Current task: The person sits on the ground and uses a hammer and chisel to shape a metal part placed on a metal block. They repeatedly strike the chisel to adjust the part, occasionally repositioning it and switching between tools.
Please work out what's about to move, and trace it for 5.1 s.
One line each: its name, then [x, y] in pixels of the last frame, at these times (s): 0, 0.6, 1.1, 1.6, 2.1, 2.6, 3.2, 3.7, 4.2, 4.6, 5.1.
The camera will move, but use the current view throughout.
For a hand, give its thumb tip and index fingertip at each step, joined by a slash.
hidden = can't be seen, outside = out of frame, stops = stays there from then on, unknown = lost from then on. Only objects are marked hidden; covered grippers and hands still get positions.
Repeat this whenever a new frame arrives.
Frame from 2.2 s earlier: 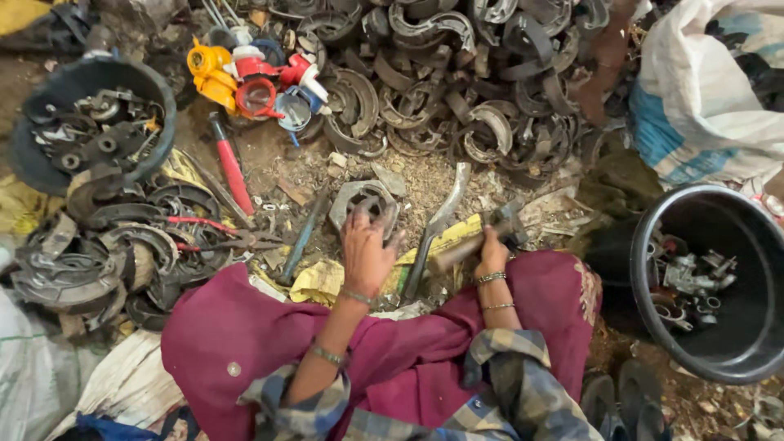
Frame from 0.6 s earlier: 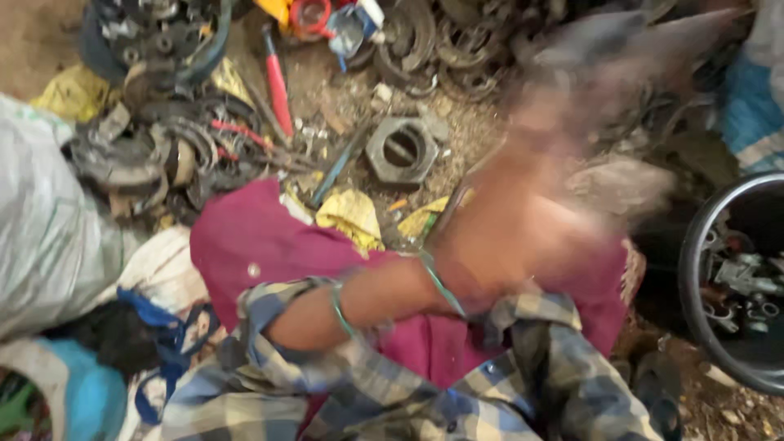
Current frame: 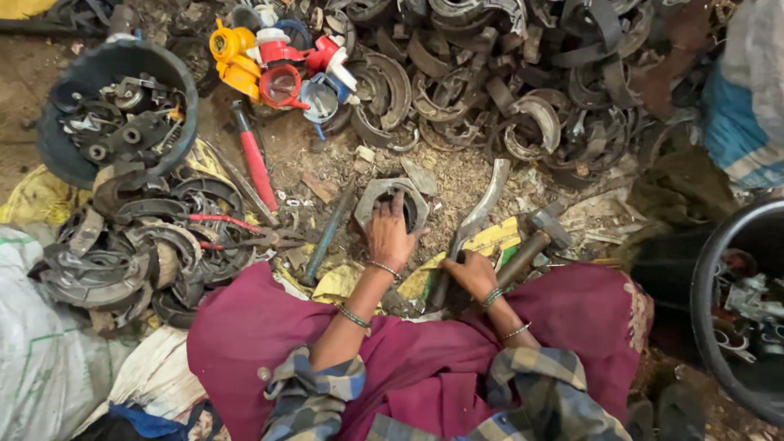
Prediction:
curved machete-like blade with dark handle: [472, 225] [486, 230] [451, 200] [488, 190] [497, 182] [531, 184] [648, 254] [658, 281] [660, 284] [524, 182] [489, 180]
left hand: [426, 230]/[398, 193] [398, 204]/[401, 194] [404, 228]/[399, 206] [405, 233]/[403, 212] [402, 230]/[405, 212] [404, 233]/[404, 218] [406, 232]/[403, 216] [403, 224]/[402, 226] [400, 229]/[403, 224] stops
right hand: [445, 260]/[462, 261] [463, 255]/[463, 251] [447, 270]/[457, 256] [465, 271]/[476, 259] [468, 264]/[480, 253] [475, 266]/[490, 256] [482, 260]/[496, 248] [490, 260]/[500, 251] [490, 262]/[500, 254] [480, 263]/[495, 254] [474, 266]/[485, 255]

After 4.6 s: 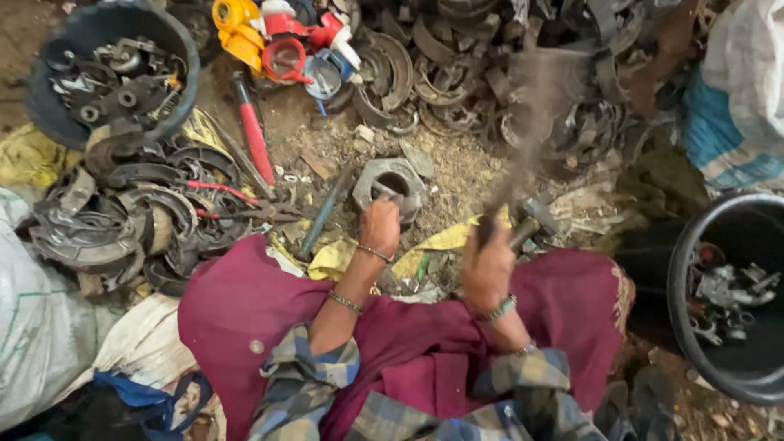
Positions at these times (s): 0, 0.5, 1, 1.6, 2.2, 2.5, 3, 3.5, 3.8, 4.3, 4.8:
curved machete-like blade with dark handle: [517, 165] [483, 162] [479, 155] [553, 185] [445, 190] [435, 214] [439, 207] stops
curved metal brake shoe: [391, 196] [393, 196] [390, 191] [394, 191] [393, 197] [402, 194] [401, 189] stops
left hand: [398, 210]/[398, 209] [396, 214]/[396, 212] [396, 209]/[394, 206] [393, 208]/[391, 211] [395, 214]/[393, 192] [397, 214]/[392, 197] [397, 205]/[392, 172] [392, 201]/[386, 164] stops
right hand: [472, 243]/[486, 235] [465, 246]/[477, 236] [464, 240]/[475, 234] [474, 233]/[487, 232] [439, 243]/[448, 238] [430, 246]/[442, 236] [436, 234]/[446, 234] [654, 255]/[762, 249] outside outside outside

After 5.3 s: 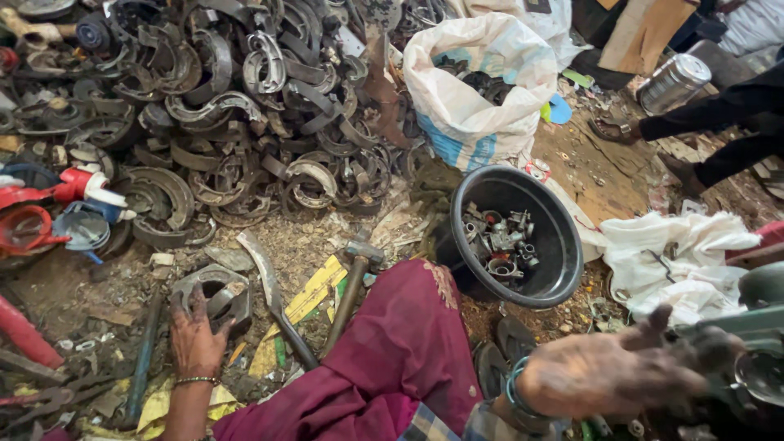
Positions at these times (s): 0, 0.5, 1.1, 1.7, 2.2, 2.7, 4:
left hand: [237, 320]/[200, 280] [235, 316]/[194, 280] [244, 305]/[207, 279] [247, 307]/[217, 281] [246, 311]/[219, 284] stops
right hand: [647, 363]/[742, 366] [464, 290]/[520, 261] [298, 335]/[290, 305] [299, 334]/[294, 310] stops

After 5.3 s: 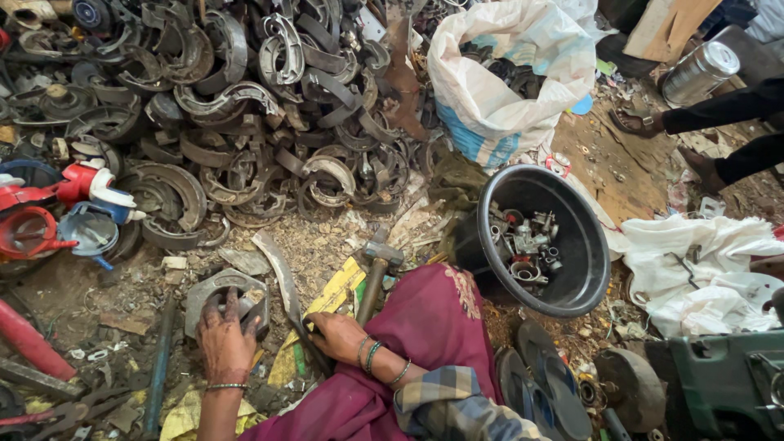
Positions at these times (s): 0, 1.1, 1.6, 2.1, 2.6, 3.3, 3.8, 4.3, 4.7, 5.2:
left hand: [258, 319]/[232, 287] [260, 317]/[234, 287] [264, 316]/[240, 295] [266, 312]/[254, 299] [258, 308]/[248, 303] [256, 310]/[251, 301] [263, 299]/[248, 293] [265, 299]/[252, 297] [271, 311]/[247, 293] [265, 329]/[255, 330]
right hand: [313, 338]/[308, 319] [307, 341]/[321, 327] [301, 347]/[317, 330] [307, 347]/[321, 327] [308, 347]/[322, 328] [310, 343]/[322, 325] [310, 344]/[322, 325] [310, 344]/[322, 326] [310, 339]/[307, 336] [318, 344]/[326, 330]

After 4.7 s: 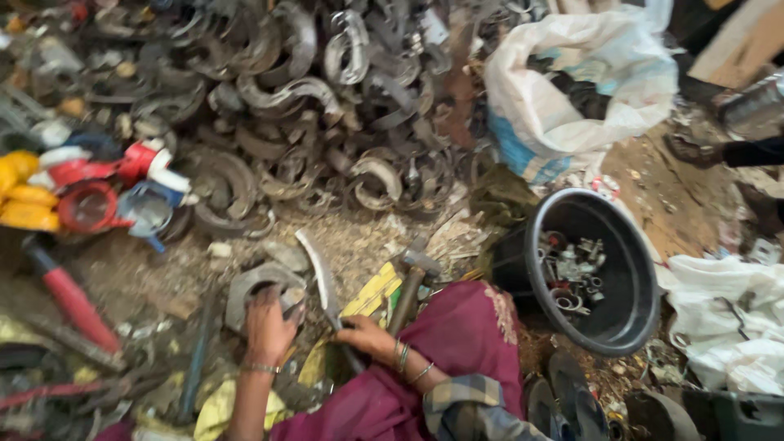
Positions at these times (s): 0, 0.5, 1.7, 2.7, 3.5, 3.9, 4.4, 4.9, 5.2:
curved machete-like blade with dark handle: [330, 303] [334, 287] [425, 272] [402, 275] [405, 252] [361, 225] [372, 231] [381, 239] [338, 276]
left hand: [304, 305]/[283, 285] [295, 321]/[286, 321] [284, 309]/[287, 317] [286, 313]/[290, 318] [284, 317]/[288, 320] [282, 316]/[285, 319] [280, 311]/[284, 315] stops
right hand: [337, 336]/[334, 333] [345, 343]/[353, 330] [360, 325]/[372, 315] [357, 321]/[363, 312] [363, 316]/[370, 309] [359, 305]/[370, 294] [360, 310]/[379, 296] [363, 316]/[381, 301] [352, 328]/[359, 307]

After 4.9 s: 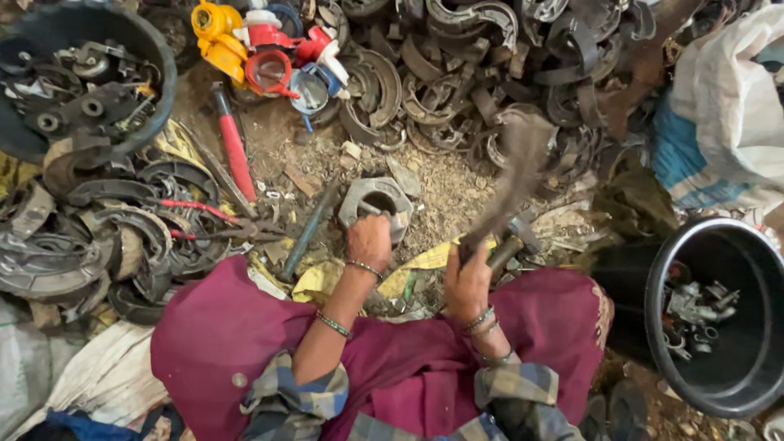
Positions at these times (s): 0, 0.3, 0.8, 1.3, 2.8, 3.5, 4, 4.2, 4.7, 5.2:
curved machete-like blade with dark handle: [501, 198] [442, 217] [425, 221] [435, 223] [447, 211] [461, 220] [439, 219] [422, 212] [432, 199] [477, 200]
right hand: [453, 262]/[475, 256] [436, 269]/[449, 253] [427, 273]/[437, 265] [432, 276]/[442, 267] [441, 274]/[453, 264] [439, 266]/[446, 266] [435, 266]/[442, 264] [429, 272]/[440, 260] [429, 261]/[444, 255] [446, 261]/[462, 256]

